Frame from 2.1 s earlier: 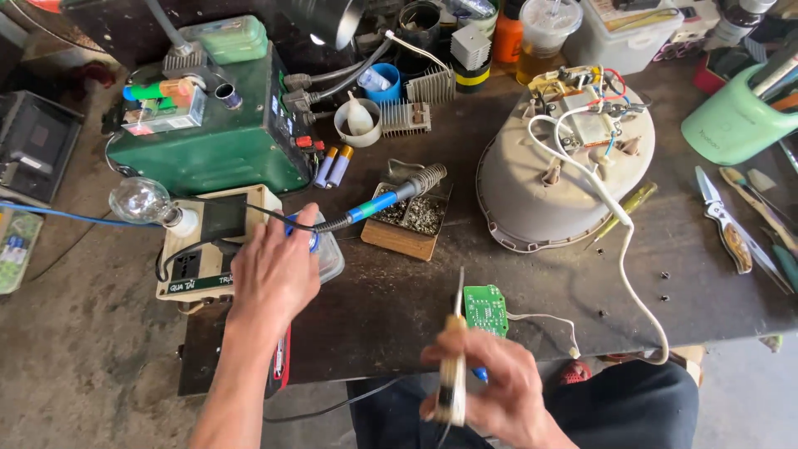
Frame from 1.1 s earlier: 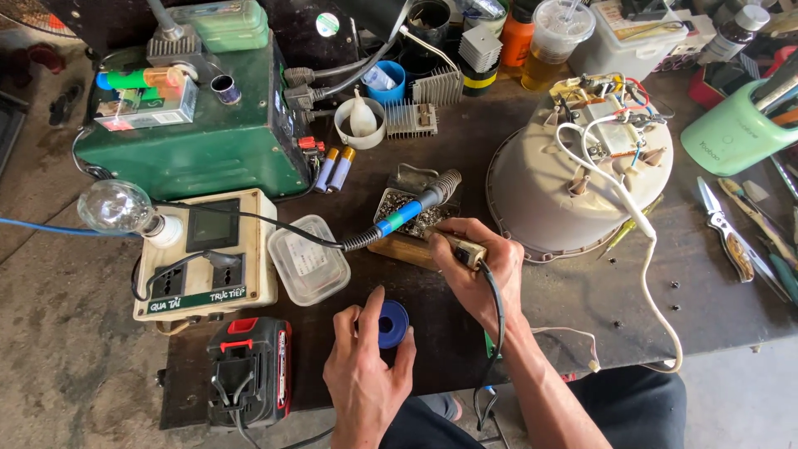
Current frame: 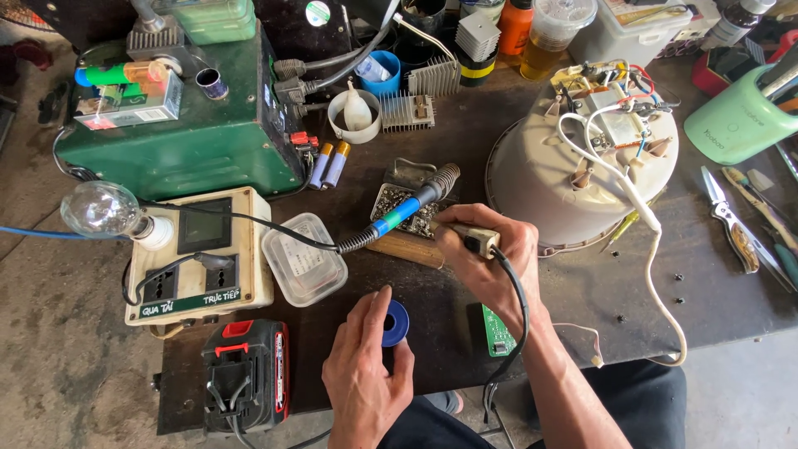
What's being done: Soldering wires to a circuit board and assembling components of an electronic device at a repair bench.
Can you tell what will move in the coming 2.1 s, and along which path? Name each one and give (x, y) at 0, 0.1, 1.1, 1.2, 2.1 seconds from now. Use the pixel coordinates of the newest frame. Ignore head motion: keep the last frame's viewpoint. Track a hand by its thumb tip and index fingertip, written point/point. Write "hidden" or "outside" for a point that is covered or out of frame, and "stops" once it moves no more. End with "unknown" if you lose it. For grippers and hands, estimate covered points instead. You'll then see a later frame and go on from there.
wooden-handled soldering iron: (469, 236) (464, 238) (457, 253) (458, 260) outside
blue spool of solder wire: (390, 323) (389, 322) (391, 330) (390, 334) outside
left hand: (404, 345)/(387, 288) (404, 343)/(385, 290) (409, 332)/(378, 297) (409, 336)/(377, 299) outside/(604, 448)
right hand: (445, 235)/(433, 224) (441, 239)/(431, 228) (436, 256)/(428, 246) (432, 259)/(427, 254) outside

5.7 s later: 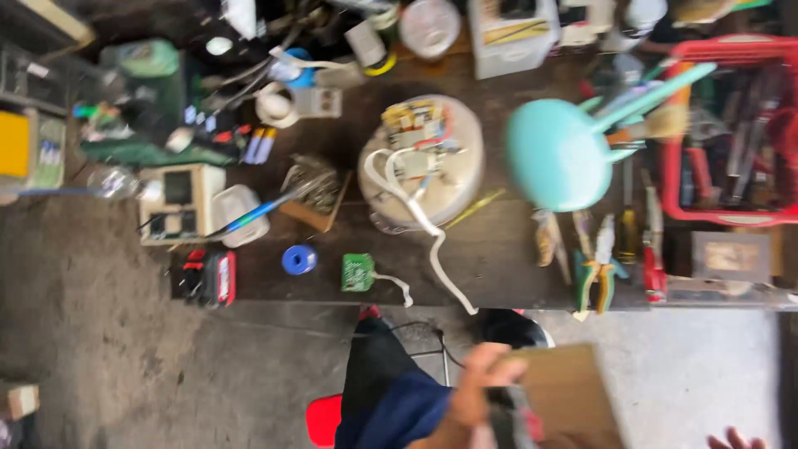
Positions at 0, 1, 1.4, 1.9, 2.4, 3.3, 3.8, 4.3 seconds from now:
wooden-handled soldering iron: hidden (322, 326) (331, 293) (392, 320) (426, 336) (502, 339) (496, 337) (493, 340)
blue spool of solder wire: (298, 259) (298, 259) (298, 259) (298, 259) (298, 259) (331, 256) (353, 256) (353, 256)
black fan on a wooden box base: (555, 399) (249, 274) (259, 270) (263, 281) (269, 289) (270, 298) (270, 293) (273, 283)
left hand: (517, 364)/(514, 353) (286, 275)/(235, 296) (286, 301)/(226, 265) (295, 299)/(258, 299) (303, 309)/(240, 313) (336, 270)/(334, 260) (297, 318)/(263, 314) (295, 309)/(272, 299)
right hand: outside/(741, 416) (305, 326)/(310, 325) (314, 292)/(316, 291) (385, 318)/(383, 316) (419, 339)/(416, 332) (485, 316)/(493, 331) (481, 320)/(490, 332) (481, 322)/(488, 335)

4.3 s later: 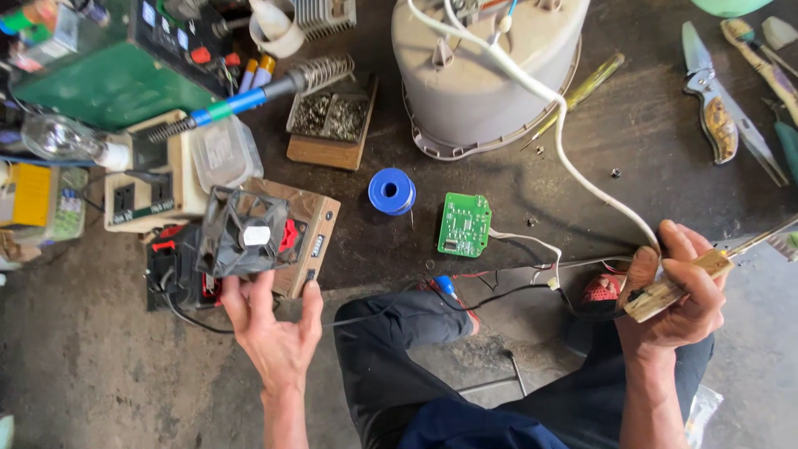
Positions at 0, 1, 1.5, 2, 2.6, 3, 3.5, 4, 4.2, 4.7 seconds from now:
wooden-handled soldering iron: (688, 279) (689, 285) (684, 281) (689, 277) (694, 273) (682, 361) (532, 381) (529, 341) (535, 321) (564, 275)
blue spool of solder wire: (391, 191) (391, 191) (391, 191) (391, 191) (391, 191) (391, 191) (393, 284) (444, 329) (434, 327) (434, 237)
left hand: (309, 285)/(271, 269) (323, 288)/(225, 246) (313, 298)/(234, 261) (320, 291)/(228, 262) (320, 291)/(215, 266) (385, 235)/(411, 182) (417, 282)/(405, 263) (465, 328)/(470, 307) (462, 313)/(459, 312) (465, 219)/(462, 223)
right hand: (648, 254)/(673, 272) (653, 258)/(671, 278) (660, 251)/(666, 276) (663, 250)/(672, 272) (665, 246)/(677, 262) (640, 320)/(662, 344) (483, 364)/(491, 370) (479, 323)/(500, 348) (485, 300)/(510, 325) (547, 277)/(554, 252)

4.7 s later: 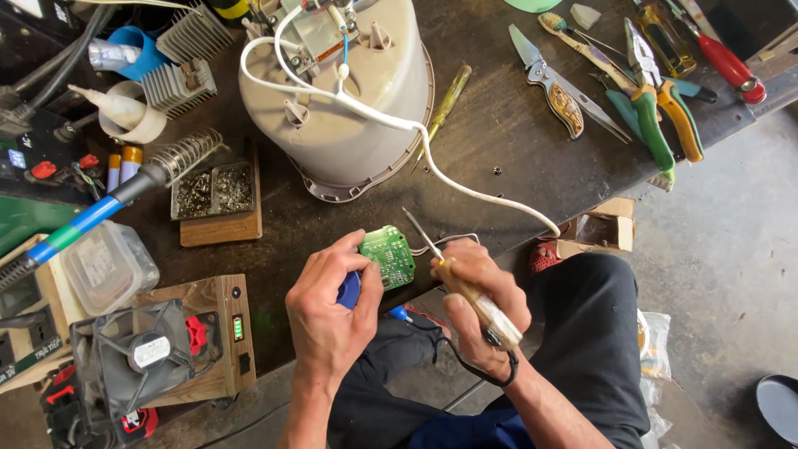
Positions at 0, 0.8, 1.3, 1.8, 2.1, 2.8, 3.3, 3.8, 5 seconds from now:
wooden-handled soldering iron: (470, 294) (488, 286) (479, 285) stops
right hand: (456, 300)/(455, 275) (476, 276)/(470, 271) (461, 275)/(459, 271) (455, 273)/(453, 269) (453, 272)/(452, 270) stops

